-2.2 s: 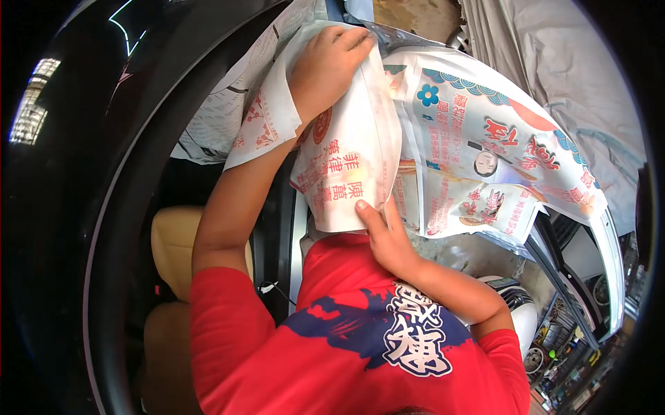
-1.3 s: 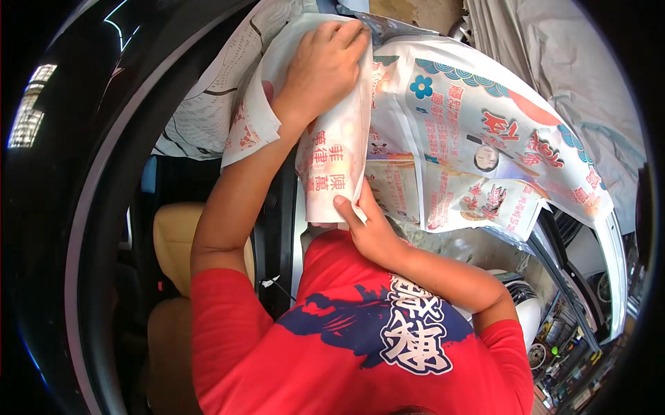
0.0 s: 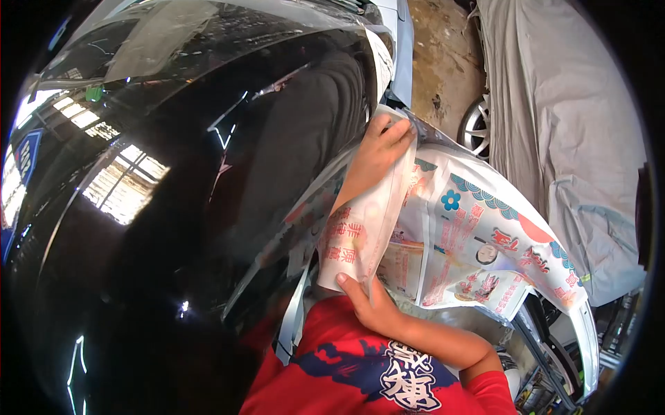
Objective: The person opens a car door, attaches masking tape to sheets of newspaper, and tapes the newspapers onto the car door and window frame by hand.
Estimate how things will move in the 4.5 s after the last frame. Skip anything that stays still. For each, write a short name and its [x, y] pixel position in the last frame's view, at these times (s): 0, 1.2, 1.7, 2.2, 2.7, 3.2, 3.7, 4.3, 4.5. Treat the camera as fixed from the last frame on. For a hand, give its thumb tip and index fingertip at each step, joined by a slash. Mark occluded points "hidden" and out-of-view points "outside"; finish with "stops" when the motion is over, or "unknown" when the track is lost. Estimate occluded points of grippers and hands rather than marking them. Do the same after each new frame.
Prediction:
newspaper sheet with red print: [366, 205] [360, 208] [358, 205] [356, 206] [361, 201] [372, 197] [376, 193] [373, 197] [366, 203]
left hand: [396, 151]/[411, 133] [403, 144]/[405, 135] [411, 136]/[400, 134] [412, 134]/[402, 130] [413, 136]/[399, 131] [416, 138]/[403, 133] [418, 139]/[401, 133] [418, 144]/[399, 138] [410, 140]/[402, 138]
right hand: [343, 278]/[345, 252] [337, 270]/[328, 260] [336, 270]/[327, 259] [327, 262]/[316, 258] [332, 264]/[326, 260] [346, 265]/[345, 259] [356, 268]/[353, 260] [375, 257]/[364, 253] [384, 255]/[372, 252]

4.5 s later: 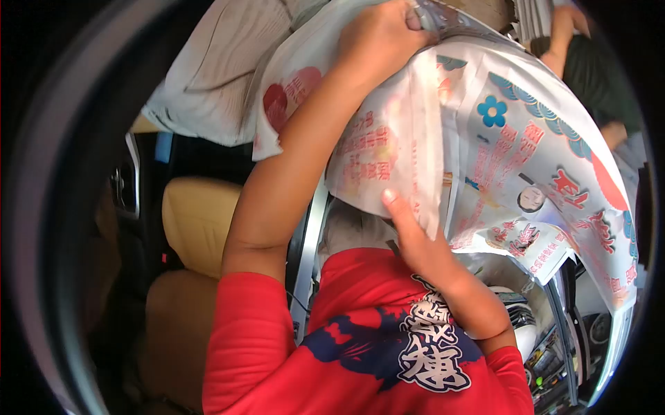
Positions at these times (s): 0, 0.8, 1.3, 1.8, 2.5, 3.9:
newspaper sheet with red print: [366, 116] [379, 117] [363, 126] [351, 95] [388, 109] [341, 88]
roll of masking tape: hidden [457, 208] [464, 286] [465, 273] [456, 243] [335, 65]
left hand: [423, 33]/[412, 32] [474, 159]/[433, 92] [448, 127]/[412, 81] [408, 28]/outside [378, 126]/[361, 96] [309, 38]/[303, 25]
right hand: [393, 190]/[379, 184] [465, 181]/[443, 179] [462, 288]/[453, 270] [449, 292]/[438, 265] [443, 273]/[427, 247] [351, 19]/outside

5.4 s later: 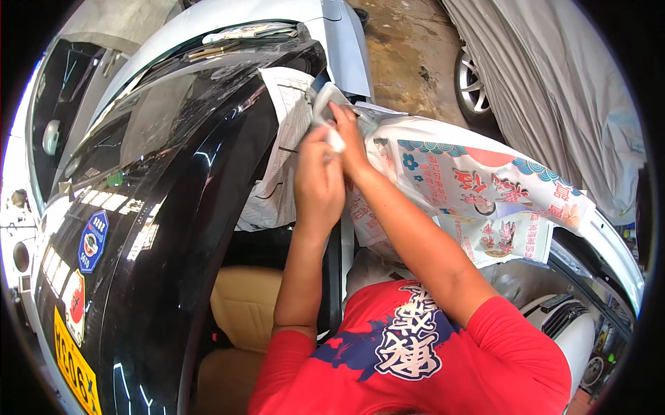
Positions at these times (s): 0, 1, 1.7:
newspaper sheet with red print: [348, 182] [323, 170] [327, 176]
left hand: [330, 157]/[331, 153] [338, 193]/[326, 176] [305, 164]/[290, 135]
right hand: [329, 124]/[332, 103] [318, 119]/[322, 86] [311, 118]/[322, 91]

